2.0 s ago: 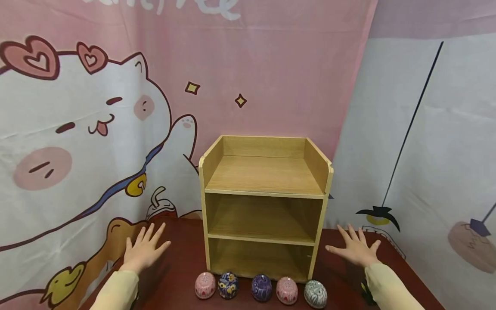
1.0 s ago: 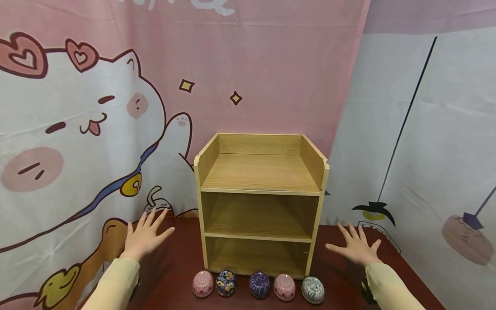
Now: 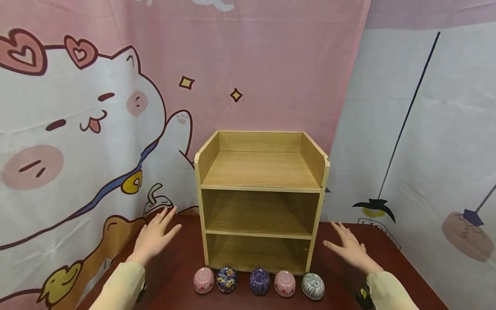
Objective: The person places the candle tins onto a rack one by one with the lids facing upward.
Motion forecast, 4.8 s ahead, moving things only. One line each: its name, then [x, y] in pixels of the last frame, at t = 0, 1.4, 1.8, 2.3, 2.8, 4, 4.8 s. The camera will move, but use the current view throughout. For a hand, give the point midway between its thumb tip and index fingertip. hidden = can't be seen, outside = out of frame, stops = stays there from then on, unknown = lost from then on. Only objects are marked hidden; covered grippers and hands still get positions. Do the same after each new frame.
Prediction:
left hand: [183, 218] [207, 219] [208, 221] stops
right hand: [334, 232] [324, 259] [325, 265] [331, 264] [323, 272] [316, 283] [317, 284]

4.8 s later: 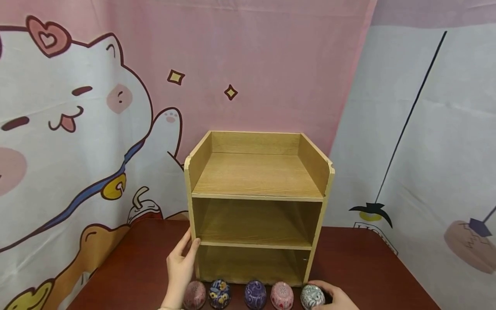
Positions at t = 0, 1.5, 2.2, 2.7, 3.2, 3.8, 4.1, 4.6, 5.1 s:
gray and white patterned candle tin: [312, 298] [317, 294] [325, 285] [321, 286] [316, 285] [305, 283] [297, 282] [289, 280] [286, 276]
right hand: [317, 296] [320, 291] [329, 283] [325, 284] [321, 284] [311, 282] [303, 280] [294, 277] [288, 275]

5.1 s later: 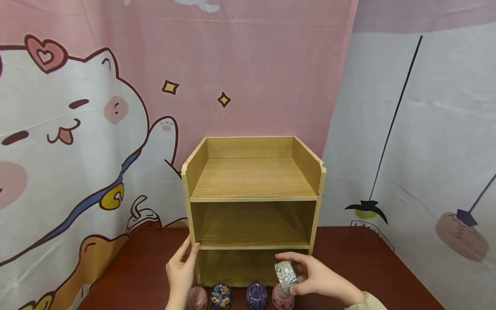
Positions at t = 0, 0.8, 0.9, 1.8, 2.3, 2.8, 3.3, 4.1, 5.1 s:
gray and white patterned candle tin: [286, 276] [276, 270] [274, 268] [268, 256] [265, 253] [261, 251] [259, 249] [259, 241] [261, 233]
right hand: [288, 274] [277, 271] [274, 268] [270, 254] [268, 251] [265, 248] [264, 247] [264, 239] [267, 231]

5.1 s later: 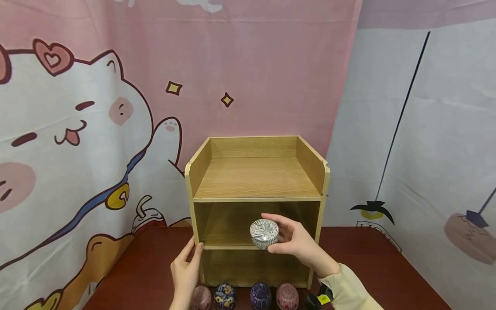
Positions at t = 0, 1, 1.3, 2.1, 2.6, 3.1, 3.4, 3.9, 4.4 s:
gray and white patterned candle tin: [264, 233] [264, 224] [264, 216] [263, 204] [262, 190] [258, 180] [255, 176] [249, 172] [239, 171]
right hand: [270, 232] [269, 223] [269, 216] [269, 202] [267, 188] [264, 178] [261, 174] [255, 170] [245, 170]

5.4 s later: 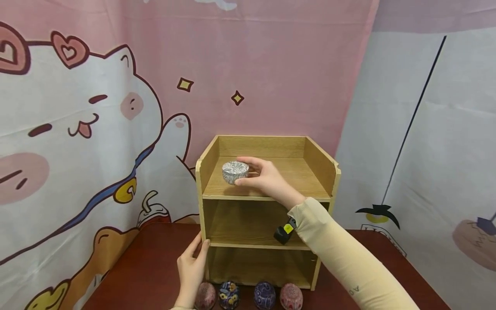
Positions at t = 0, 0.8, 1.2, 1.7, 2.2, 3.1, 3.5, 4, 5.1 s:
gray and white patterned candle tin: [235, 173] [225, 171] [224, 173] [222, 177] [221, 180] stops
right hand: [241, 170] [230, 169] [229, 171] [228, 175] [227, 179] [225, 181] [224, 180] [226, 176] [250, 181]

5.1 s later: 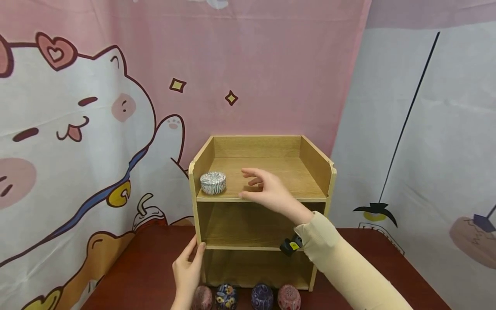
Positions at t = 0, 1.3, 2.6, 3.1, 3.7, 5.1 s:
right hand: [245, 182] [287, 283] [288, 296] [288, 297] [289, 297] [292, 295]

